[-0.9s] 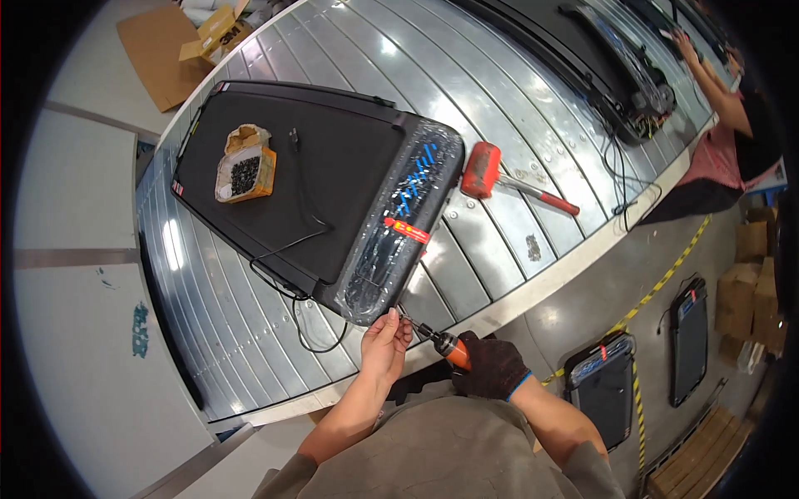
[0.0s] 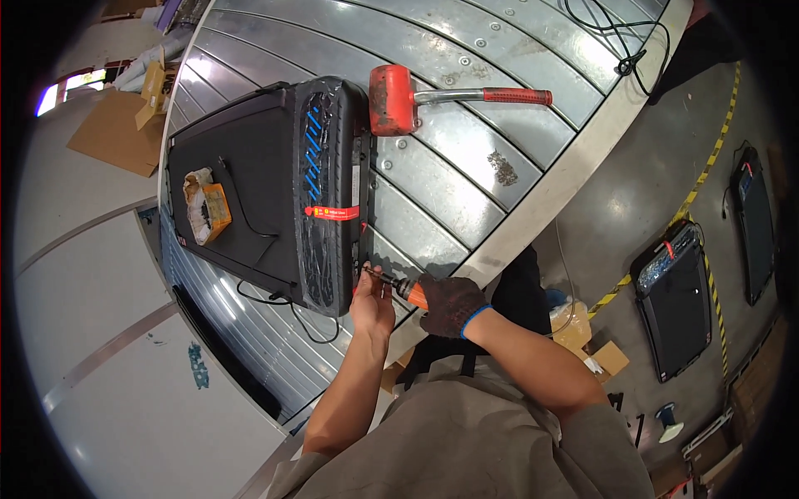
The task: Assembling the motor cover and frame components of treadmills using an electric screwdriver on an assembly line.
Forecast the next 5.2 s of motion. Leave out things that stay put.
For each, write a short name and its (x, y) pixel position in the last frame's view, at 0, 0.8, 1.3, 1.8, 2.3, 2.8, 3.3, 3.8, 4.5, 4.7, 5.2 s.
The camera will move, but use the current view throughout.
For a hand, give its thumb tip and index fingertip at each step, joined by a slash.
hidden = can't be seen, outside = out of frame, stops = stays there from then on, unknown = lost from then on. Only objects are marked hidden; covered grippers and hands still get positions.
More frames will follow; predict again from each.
orange electric screwdriver: (413, 292) (456, 310) (538, 250) (604, 229) (605, 238) (566, 226) (508, 169) (494, 160) (513, 277) (516, 278) (479, 265)
red rubber mallet: (422, 99) (422, 99) (422, 99) (422, 99) (422, 99) (422, 99) (422, 99) (450, 155) (409, 121) stops
small black screw: hidden hidden hidden hidden hidden hidden hidden hidden (441, 271) (443, 278) (420, 240)
left hand: (362, 272)/(368, 263) (387, 267)/(356, 238) (337, 202)/(320, 194) (348, 184)/(344, 177) (361, 181)/(356, 180) (326, 209)/(325, 205) (291, 232)/(289, 234) (395, 281)/(392, 277) (432, 278)/(441, 275) (432, 284)/(442, 281) (413, 243)/(422, 236)
right hand: (431, 316)/(430, 289) (471, 330)/(470, 305) (544, 278)/(553, 247) (598, 260)/(617, 232) (600, 269)/(619, 239) (559, 258)/(577, 226) (522, 195)/(524, 166) (488, 193)/(486, 175) (539, 303)/(529, 269) (541, 307)/(530, 270) (496, 299)/(493, 262)

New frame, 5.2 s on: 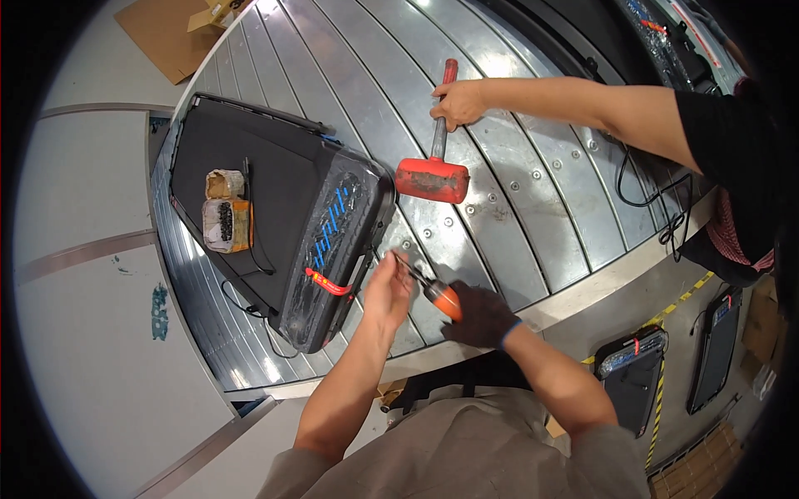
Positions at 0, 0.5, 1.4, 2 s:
orange electric screwdriver: (441, 296) (420, 291) (424, 312) (541, 200)
small black screw: (396, 254) (372, 253) hidden hidden
left hand: (389, 255)/(398, 251) (372, 257)/(381, 251) (358, 300)/(343, 250) (441, 268)/(431, 230)
right hand: (447, 331)/(454, 297) (434, 323)/(440, 290) (436, 338)/(437, 313) (540, 224)/(551, 202)

